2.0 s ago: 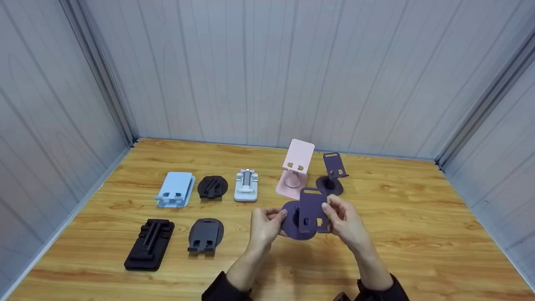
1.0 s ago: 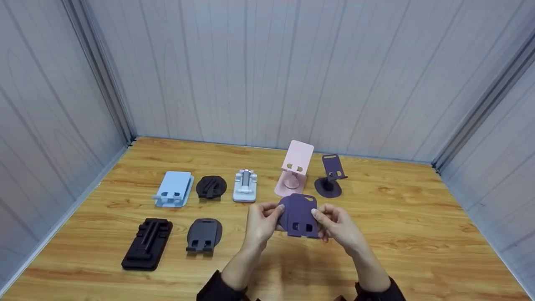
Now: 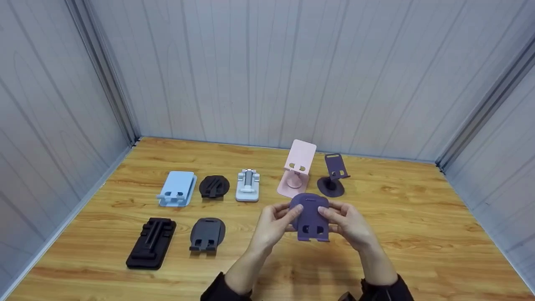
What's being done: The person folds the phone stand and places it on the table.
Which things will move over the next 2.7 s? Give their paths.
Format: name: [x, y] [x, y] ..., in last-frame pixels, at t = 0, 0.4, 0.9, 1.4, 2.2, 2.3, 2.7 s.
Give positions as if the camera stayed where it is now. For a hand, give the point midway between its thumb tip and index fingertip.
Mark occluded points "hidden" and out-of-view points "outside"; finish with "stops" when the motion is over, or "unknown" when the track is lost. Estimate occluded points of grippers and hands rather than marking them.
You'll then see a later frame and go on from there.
purple phone stand with round base: [310, 217] [309, 217] [308, 217] [311, 213] [292, 221] [286, 220] [266, 225]
left hand: [298, 205] [298, 209] [298, 210] [293, 205] [280, 217] [274, 217] [253, 221]
right hand: [313, 205] [312, 207] [312, 208] [315, 203] [296, 209] [294, 207] [306, 181]

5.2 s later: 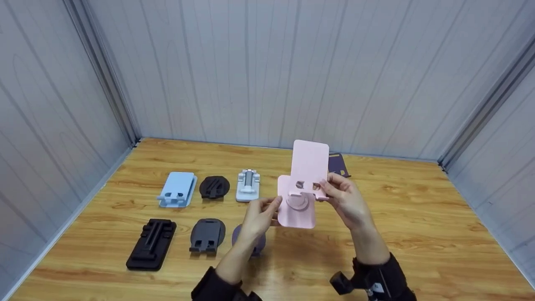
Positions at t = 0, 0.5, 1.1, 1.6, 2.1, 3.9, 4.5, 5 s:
pink phone stand: [303, 186] [309, 197] [313, 204] [311, 204] [309, 208] [316, 206] [313, 207] [311, 209]
left hand: [279, 198] [285, 210] [287, 214] [284, 214] [283, 214] [290, 206] stops
right hand: [316, 182] [321, 194] [331, 178] [325, 179] [321, 189] [322, 201] [317, 202] [316, 200]

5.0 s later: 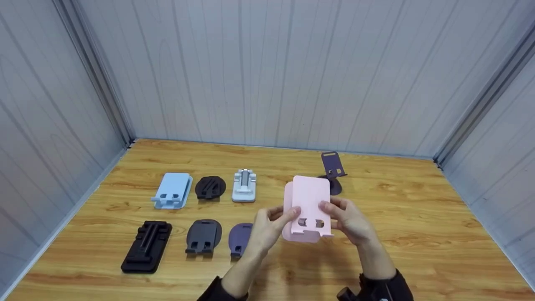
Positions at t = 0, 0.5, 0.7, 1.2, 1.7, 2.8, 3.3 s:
pink phone stand: [308, 208] [306, 212] [305, 213] [304, 212] [299, 208] hidden [285, 185]
left hand: [291, 206] [290, 208] [291, 210] [289, 209] [286, 207] [264, 201] [264, 199]

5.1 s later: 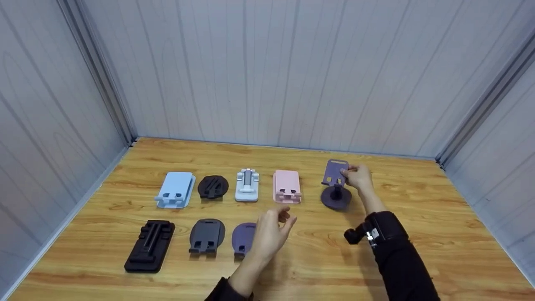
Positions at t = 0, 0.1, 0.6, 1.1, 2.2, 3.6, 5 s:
purple phone stand with slotted plate: [336, 185] [337, 184] [325, 191] [319, 202] [312, 211] [307, 212] [309, 208]
left hand: [290, 212] [292, 213] [297, 209] [297, 209] [289, 213] [287, 205] [295, 200]
right hand: [341, 168] [341, 168] [333, 174] [326, 183] [322, 196] [317, 200] [317, 201]

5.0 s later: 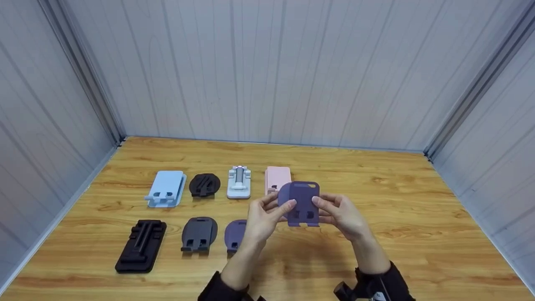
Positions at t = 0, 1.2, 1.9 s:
purple phone stand with slotted plate: [300, 203] [292, 214] [286, 232]
left hand: [286, 195] [268, 187] [249, 180]
right hand: [308, 196] [297, 210] [292, 226]

